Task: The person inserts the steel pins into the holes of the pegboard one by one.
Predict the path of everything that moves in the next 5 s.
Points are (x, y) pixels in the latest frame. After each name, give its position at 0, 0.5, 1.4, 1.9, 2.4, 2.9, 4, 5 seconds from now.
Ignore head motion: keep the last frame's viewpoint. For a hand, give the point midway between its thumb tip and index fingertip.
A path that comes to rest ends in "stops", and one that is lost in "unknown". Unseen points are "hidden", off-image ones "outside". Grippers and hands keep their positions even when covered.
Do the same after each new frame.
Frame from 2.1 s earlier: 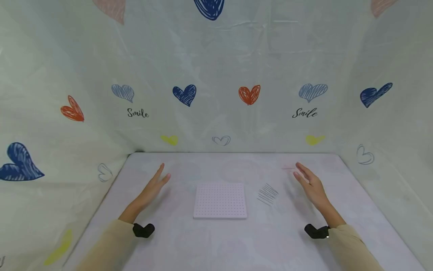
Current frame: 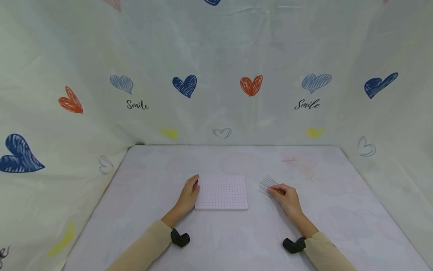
thin steel pin: (265, 193) (265, 193) (264, 194) (264, 193) (264, 194) (263, 193) (262, 187) (228, 184)
right hand: (268, 191) (265, 193) (264, 195) (265, 196) (264, 195) (264, 194) (261, 187) (227, 181)

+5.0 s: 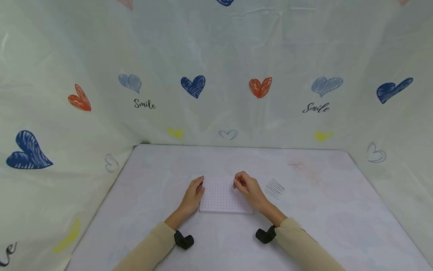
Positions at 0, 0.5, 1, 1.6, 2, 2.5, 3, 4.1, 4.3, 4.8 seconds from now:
thin steel pin: (234, 187) (219, 186) (212, 186) stops
right hand: (233, 183) (218, 184) (210, 186) (208, 188) (207, 188) (208, 189) (222, 182) (262, 184) (266, 187) (270, 194)

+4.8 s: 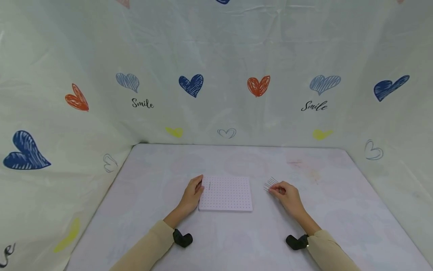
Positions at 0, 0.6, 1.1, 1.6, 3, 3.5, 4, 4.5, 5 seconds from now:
thin steel pin: (271, 192) (270, 193) (270, 193) (269, 193) (261, 188) (245, 185) (232, 181) (218, 184) (214, 186)
right hand: (269, 192) (269, 194) (270, 195) (270, 194) (260, 186) (244, 182) (231, 179) (216, 183) (212, 185)

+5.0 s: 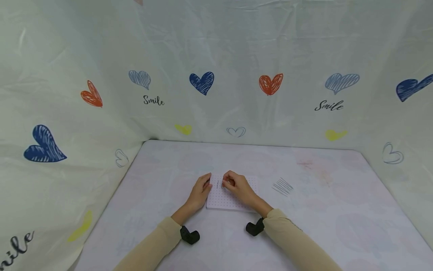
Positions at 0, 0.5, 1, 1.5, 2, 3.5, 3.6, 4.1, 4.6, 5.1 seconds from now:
right hand: (220, 183) (219, 185) (218, 186) (223, 187) (232, 184) (275, 186) (276, 187) (278, 191) stops

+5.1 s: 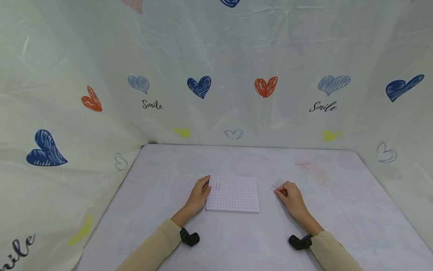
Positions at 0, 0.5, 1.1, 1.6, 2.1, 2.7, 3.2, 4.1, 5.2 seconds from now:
thin steel pin: (276, 192) (276, 190) (278, 185) (273, 183) (261, 181) (236, 182) (223, 185) stops
right hand: (276, 194) (276, 190) (279, 183) (274, 181) (261, 178) (235, 180) (222, 182) (219, 186) (231, 182)

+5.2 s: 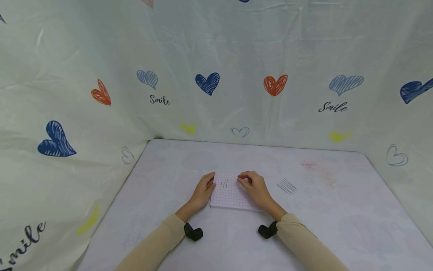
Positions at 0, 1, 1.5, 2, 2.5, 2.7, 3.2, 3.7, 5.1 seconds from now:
thin steel pin: (284, 189) (284, 189) (284, 189) (284, 189) (281, 187) (282, 187) (282, 188) (281, 187) (274, 189)
right hand: (236, 180) (269, 179) (278, 182) (281, 188) (281, 189) (281, 189) (281, 190) (282, 188) (274, 189)

